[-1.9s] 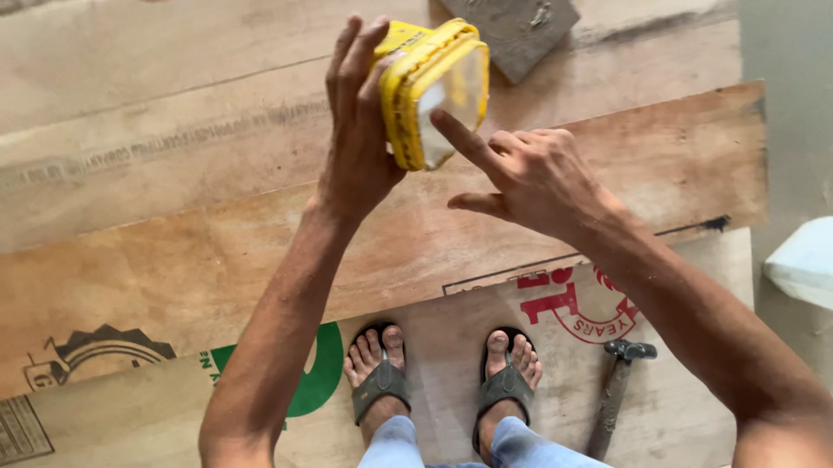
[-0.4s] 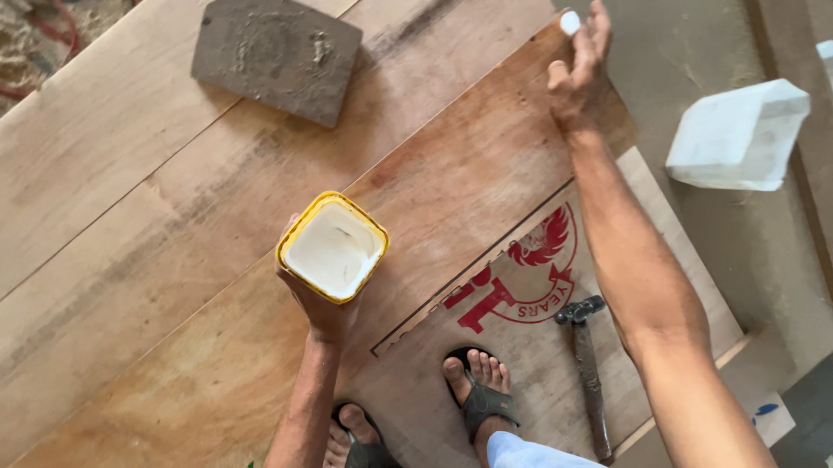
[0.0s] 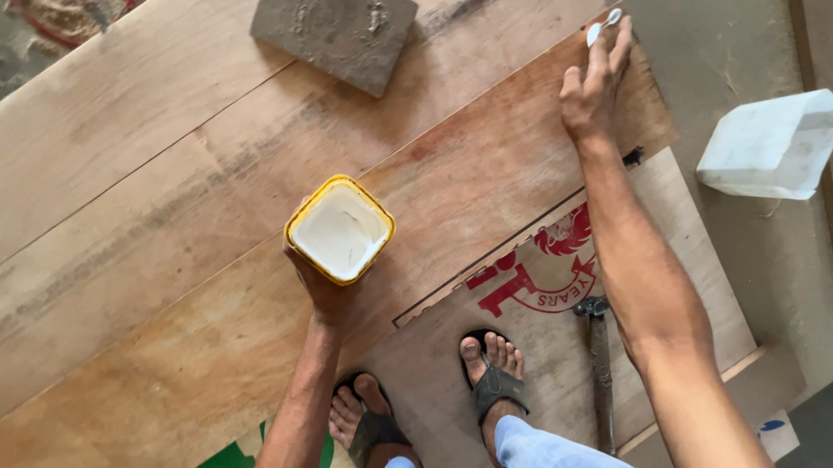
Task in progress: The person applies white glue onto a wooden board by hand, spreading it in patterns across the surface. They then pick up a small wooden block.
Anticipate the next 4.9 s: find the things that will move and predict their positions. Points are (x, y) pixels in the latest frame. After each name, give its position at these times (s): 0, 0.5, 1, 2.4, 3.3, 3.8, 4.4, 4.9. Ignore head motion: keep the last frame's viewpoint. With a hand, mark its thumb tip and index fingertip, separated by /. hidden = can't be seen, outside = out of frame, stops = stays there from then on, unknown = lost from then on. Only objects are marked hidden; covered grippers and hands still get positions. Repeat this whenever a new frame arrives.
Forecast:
yellow square glue tub: (340, 230) (333, 240) (330, 248) (340, 229) (318, 213) (351, 212) (396, 216) (351, 212)
left hand: (378, 243)/(305, 217) (372, 253)/(297, 231) (367, 259)/(289, 241) (307, 250)/(302, 208) (353, 244)/(272, 224) (379, 233)/(307, 204) (430, 234)/(349, 209) (389, 226)/(306, 203)
right hand: (578, 70)/(597, 23) (506, 119)/(544, 76) (423, 186)/(459, 134) (584, 107)/(580, 74) (618, 147)/(622, 114) (624, 189)/(641, 154) (431, 300)/(423, 212) (523, 181)/(512, 155)

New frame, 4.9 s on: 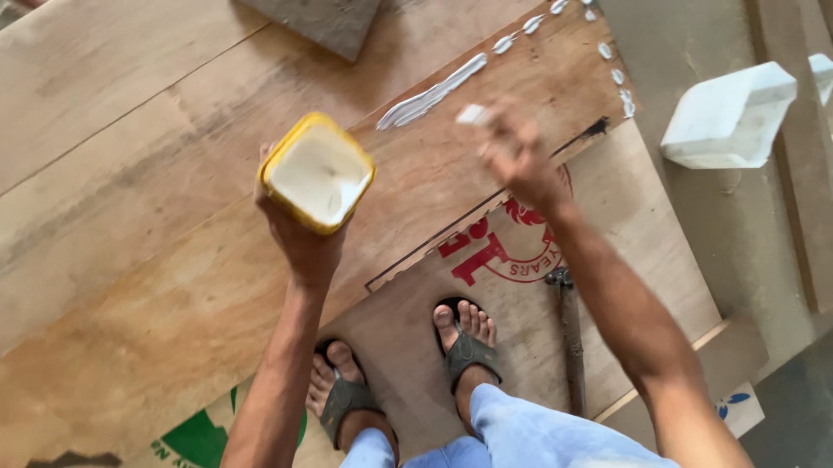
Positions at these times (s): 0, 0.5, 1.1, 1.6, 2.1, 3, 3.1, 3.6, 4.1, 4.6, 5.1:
yellow square glue tub: (318, 173) (317, 197) (325, 192) (330, 199) (321, 197) (384, 173) (376, 167) (344, 189) (337, 187) (340, 192) (330, 193)
left hand: (357, 190)/(269, 160) (360, 213)/(280, 182) (362, 211)/(290, 180) (367, 218)/(296, 188) (358, 221)/(286, 194) (411, 196)/(338, 160) (409, 190)/(328, 156) (378, 212)/(300, 179) (375, 208)/(302, 182) (374, 214)/(298, 184) (372, 216)/(289, 187)
right hand: (491, 149)/(482, 122) (556, 97)/(564, 63) (580, 166)/(592, 128) (518, 119)/(537, 71) (545, 207)/(568, 152) (438, 238)/(419, 177) (456, 243)/(427, 190) (492, 118)/(513, 72) (547, 210)/(562, 163) (469, 147)/(482, 88) (513, 230)/(521, 174)

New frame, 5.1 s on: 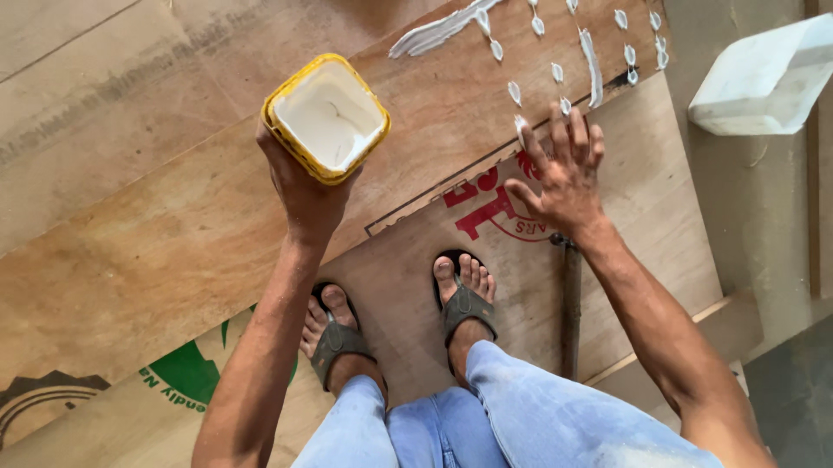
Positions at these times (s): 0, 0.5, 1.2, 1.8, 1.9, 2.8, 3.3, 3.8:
yellow square glue tub: (325, 118) (390, 147) (346, 133) (340, 136) (336, 139) (353, 136) (366, 142) (316, 141)
left hand: (368, 150)/(282, 105) (397, 166)/(354, 127) (383, 154)/(293, 115) (377, 159)/(288, 121) (376, 161)/(286, 123) (392, 164)/(302, 121) (397, 163)/(316, 129) (356, 155)/(261, 133)
right hand: (510, 185)/(525, 127) (421, 240)/(408, 135) (494, 146)/(504, 117) (464, 119)/(484, 55) (447, 109)/(465, 37) (492, 235)/(500, 164) (409, 238)/(392, 149) (439, 116)/(451, 64)

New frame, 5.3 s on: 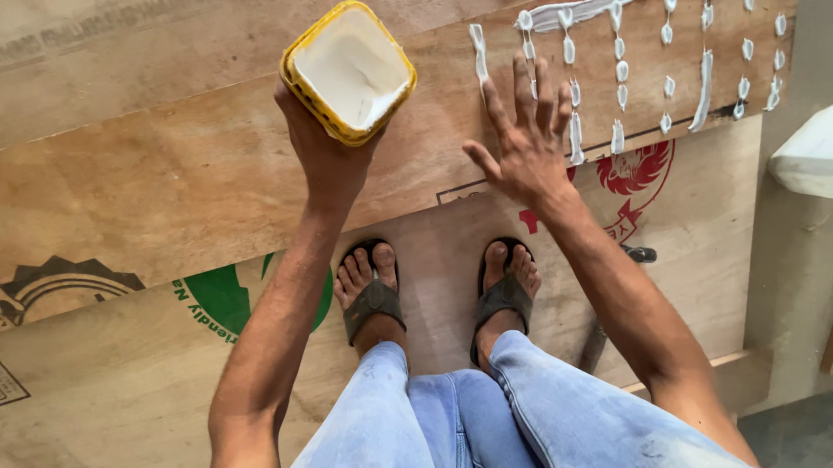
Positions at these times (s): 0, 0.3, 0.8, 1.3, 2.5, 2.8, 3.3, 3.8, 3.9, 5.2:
yellow square glue tub: (348, 72) (341, 75) (356, 219) (296, 212) (206, 181) (195, 185) (182, 196) (180, 192) (182, 192) (188, 197)
left hand: (394, 105)/(308, 63) (386, 109)/(298, 64) (370, 240)/(307, 194) (328, 222)/(217, 194) (263, 204)/(135, 163) (255, 203)/(121, 164) (243, 214)/(105, 178) (247, 217)/(112, 182) (249, 216)/(112, 179) (253, 214)/(115, 196)
right hand: (467, 147)/(490, 82) (470, 216)/(489, 150) (442, 329)/(434, 235) (321, 331)/(343, 206) (420, 227)/(439, 175) (415, 247)/(435, 196) (347, 144)/(379, 69) (393, 253)/(413, 192) (397, 263)/(412, 201) (330, 156)/(344, 97)

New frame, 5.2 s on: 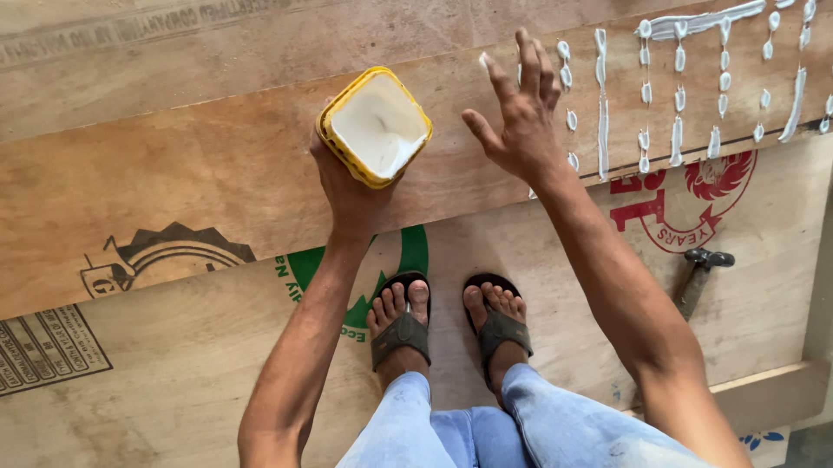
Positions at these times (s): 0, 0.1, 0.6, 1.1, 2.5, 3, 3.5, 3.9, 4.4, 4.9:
yellow square glue tub: (374, 126) (372, 129) (370, 130) (358, 130) (198, 260) (178, 221) (160, 210) (149, 183) (182, 204) (185, 198)
left hand: (412, 151)/(328, 115) (409, 152)/(327, 116) (407, 154)/(330, 118) (397, 155)/(319, 122) (249, 306)/(83, 259) (222, 222)/(60, 241) (204, 212)/(57, 220) (206, 186)/(69, 191) (241, 206)/(115, 206) (244, 203)/(127, 205)
right hand: (465, 116)/(487, 64) (463, 113)/(485, 60) (476, 215)/(492, 164) (449, 174)/(465, 109) (447, 229)/(431, 159) (275, 288)/(198, 171) (229, 267)/(205, 190) (318, 203)/(292, 171) (351, 103)/(359, 43) (387, 230)/(397, 178)

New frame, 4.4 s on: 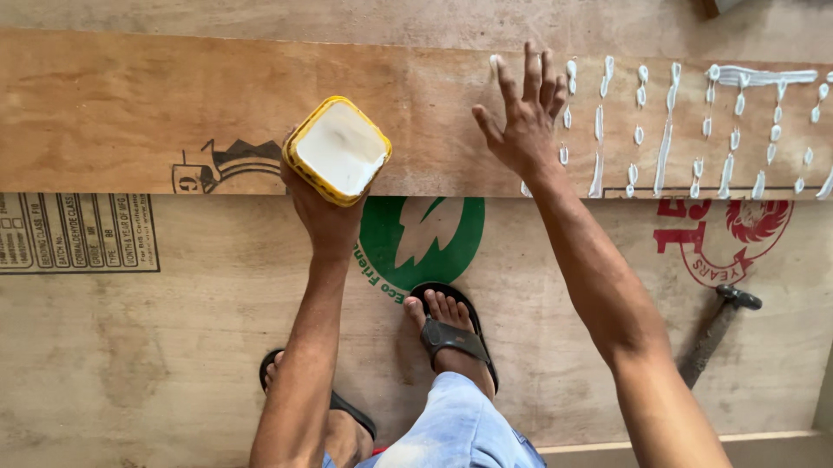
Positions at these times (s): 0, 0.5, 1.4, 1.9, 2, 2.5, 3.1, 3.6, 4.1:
yellow square glue tub: (337, 151) (338, 148) (323, 139) (351, 140) (362, 144) (366, 172) (299, 135) stops
left hand: (378, 166)/(292, 137) (379, 165)/(296, 141) (369, 158)/(280, 139) (397, 160)/(303, 130) (402, 165)/(312, 134) (378, 181)/(313, 156) (338, 151)/(249, 122) (347, 160)/(257, 137) (345, 163)/(258, 141)
right hand: (476, 107)/(498, 60) (480, 223)/(501, 178) (450, 162)/(483, 109) (478, 234)/(491, 174) (482, 243)/(487, 184) (398, 270)/(372, 161) (423, 165)/(427, 123) (432, 104)/(456, 51) (442, 204)/(466, 154)

